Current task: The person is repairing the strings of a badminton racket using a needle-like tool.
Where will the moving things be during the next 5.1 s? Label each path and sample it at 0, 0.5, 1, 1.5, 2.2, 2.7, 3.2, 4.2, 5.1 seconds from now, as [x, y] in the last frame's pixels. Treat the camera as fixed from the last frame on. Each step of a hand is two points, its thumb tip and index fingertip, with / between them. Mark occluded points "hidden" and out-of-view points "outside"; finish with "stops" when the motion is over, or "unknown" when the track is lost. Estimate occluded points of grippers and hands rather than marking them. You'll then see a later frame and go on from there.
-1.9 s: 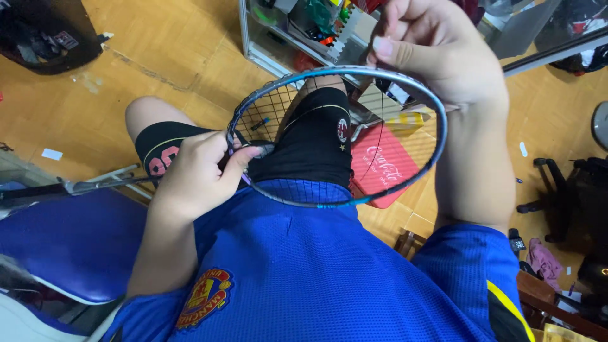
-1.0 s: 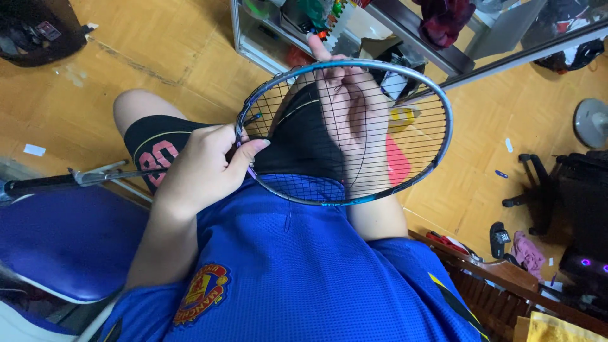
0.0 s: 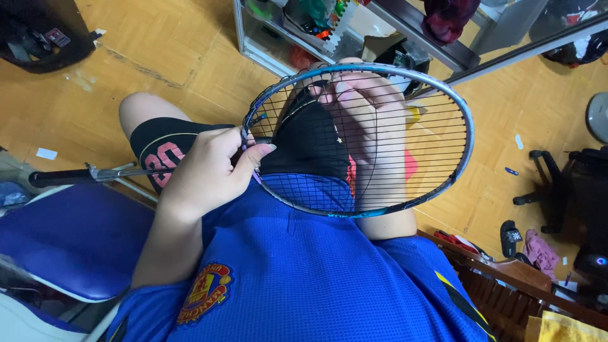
badminton racket: [350, 141] [352, 142] [352, 148] [353, 149] [350, 155] [353, 161] [349, 171] [318, 127] [288, 55]
loose black racket string: [375, 119] [377, 121] [376, 124] [377, 126] [374, 132] [375, 134] [370, 134] [432, 96] [347, 107]
left hand: [270, 147]/[248, 157] [272, 149]/[250, 158] [273, 152]/[252, 160] [273, 152]/[252, 160] [272, 154]/[254, 161] [275, 158]/[258, 167] [276, 163]/[263, 172] [264, 152]/[255, 141] [270, 141]/[215, 73]
right hand: [334, 88]/[330, 70] [346, 93]/[344, 79] [346, 96]/[344, 83] [349, 97]/[347, 84] [345, 95]/[359, 75] [348, 90]/[366, 67] [357, 80]/[370, 59] [484, 70]/[499, 67] [344, 107]/[337, 132]

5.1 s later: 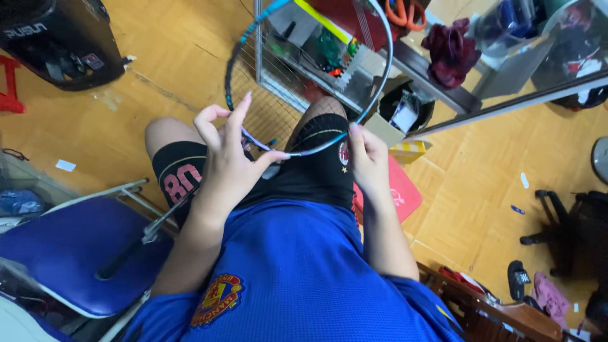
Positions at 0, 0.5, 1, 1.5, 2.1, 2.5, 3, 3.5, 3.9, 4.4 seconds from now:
badminton racket: [304, 81] [324, 85] [324, 99] [300, 92] [341, 98] [275, 60] [245, 42] [334, 72] [294, 58] [329, 76]
loose black racket string: [355, 128] [404, 136] [390, 149] [407, 157] [384, 150] [425, 141] [434, 138] [383, 131] [491, 154] [410, 145]
left hand: [284, 156]/[241, 94] [299, 157]/[255, 80] [302, 172]/[255, 99] [283, 167]/[234, 95] [312, 177]/[265, 99] [273, 150]/[208, 78] [250, 140]/[181, 73] [306, 167]/[254, 89] [284, 153]/[218, 81] [304, 167]/[247, 89]
right hand: [353, 128]/[345, 151] [420, 141]/[418, 146] [392, 152]/[386, 155] [441, 173]/[427, 177] [390, 155]/[380, 158] [456, 153]/[463, 142] [469, 141]/[456, 147] [388, 135]/[384, 132] [510, 153]/[494, 158] [419, 141]/[409, 149]

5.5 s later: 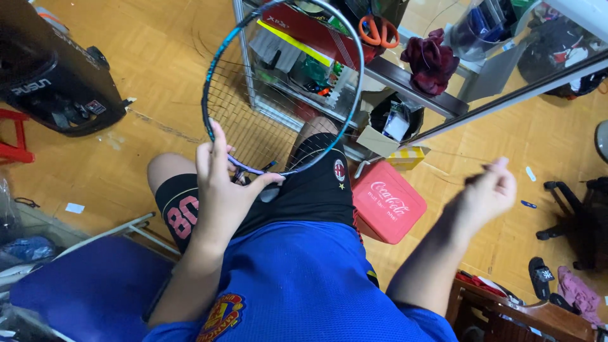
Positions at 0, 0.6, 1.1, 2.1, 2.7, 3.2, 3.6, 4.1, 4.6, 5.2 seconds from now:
badminton racket: [280, 91] [309, 107] [293, 97] [304, 102] [312, 120] [328, 137] [331, 138] [313, 120] [322, 106] [319, 82]
loose black racket string: [461, 157] [372, 155] [432, 192] [366, 153] hidden hidden hidden hidden [380, 147] [346, 161]
left hand: [281, 179]/[214, 120] [296, 190]/[235, 126] [291, 184]/[225, 128] [296, 190]/[234, 133] [319, 194]/[309, 130] [317, 179]/[336, 153] [291, 198]/[244, 139] [267, 172]/[274, 192] [292, 173]/[291, 187] [298, 152]/[315, 163]
right hand: [498, 158]/[481, 168] [379, 156]/[375, 160] [470, 156]/[464, 151] [370, 152]/[368, 146] [349, 167]/[376, 187] [335, 179]/[366, 193] [345, 178]/[376, 193] [355, 166]/[380, 183] [376, 150]/[386, 158] [362, 165]/[362, 176]

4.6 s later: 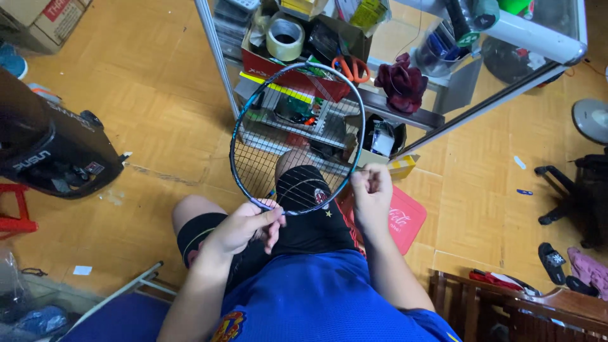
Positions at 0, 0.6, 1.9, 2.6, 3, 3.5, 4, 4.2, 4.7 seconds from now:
badminton racket: [295, 143] [289, 122] [257, 107] [255, 116] [256, 118] [254, 119] [249, 120] [248, 120] [246, 124]
loose black racket string: [356, 171] [324, 192] [344, 162] [336, 133] [343, 139] [342, 141] [340, 135] [338, 136] [333, 140]
left hand: [277, 210]/[278, 222] [279, 190]/[298, 196] [255, 177]/[264, 196] [243, 197]/[251, 225] [241, 201]/[251, 225] [243, 204]/[255, 224] [247, 210]/[256, 226] stops
right hand: [353, 175]/[364, 180] [340, 194]/[342, 204] [350, 164]/[352, 160] [352, 137]/[349, 140] [355, 140]/[353, 141] [355, 143]/[354, 144] [349, 135]/[352, 136] [342, 140]/[347, 138] [334, 149]/[333, 128]

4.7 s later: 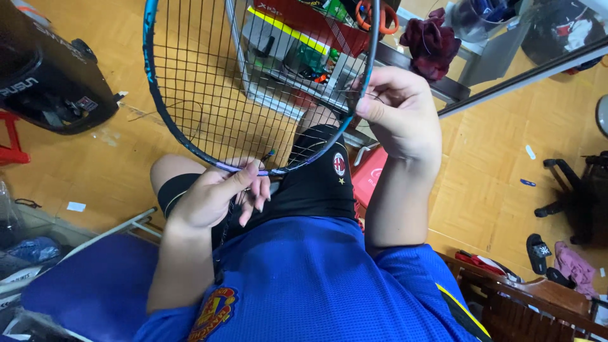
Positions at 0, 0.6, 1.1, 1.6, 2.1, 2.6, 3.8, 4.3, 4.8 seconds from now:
badminton racket: [258, 63] [242, 60] [236, 60] [228, 60] [231, 61] [234, 63] [236, 65] stops
loose black racket string: [359, 95] [361, 97] [353, 96] [364, 83] [355, 97] [341, 93] [331, 93] [329, 93] [325, 95]
left hand: [248, 165]/[255, 186] [244, 168]/[243, 167] [240, 168]/[240, 164] [237, 168]/[237, 167] [240, 169]/[237, 164] [244, 174]/[240, 168] [239, 172]/[237, 167] [241, 168]/[241, 170] [235, 165]/[236, 168]
right hand: [359, 107]/[362, 80] [366, 100]/[376, 87] [357, 101]/[361, 94] [372, 90]/[380, 88] [360, 93]/[370, 75] [346, 97]/[353, 78] [335, 94]/[347, 75] [335, 92]/[339, 80] [330, 98]/[336, 86]

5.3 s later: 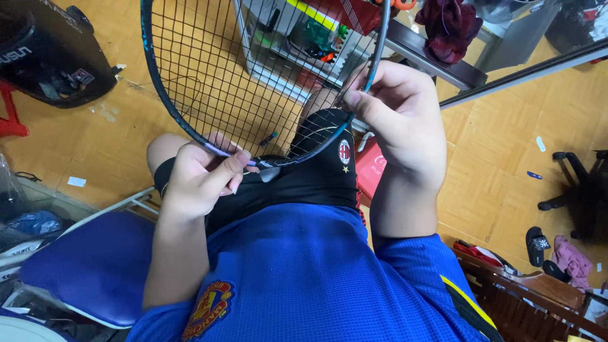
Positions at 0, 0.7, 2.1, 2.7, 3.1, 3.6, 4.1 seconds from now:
badminton racket: [263, 55] [249, 50] [264, 53] [258, 46] [260, 48] [271, 56] [277, 56]
loose black racket string: [343, 93] [350, 82] [344, 90] [348, 80] [348, 83] [341, 91] [339, 86]
left hand: [245, 154]/[245, 163] [243, 152]/[241, 156] [251, 162]/[248, 161] [254, 163]/[252, 166] [253, 164]/[255, 170] [253, 159]/[253, 162] [241, 134]/[167, 90]
right hand: [354, 96]/[354, 89] [361, 85]/[355, 77] [351, 98]/[370, 66] [357, 87]/[379, 57] [357, 87]/[386, 63] [355, 95]/[385, 52] [353, 87]/[380, 54]

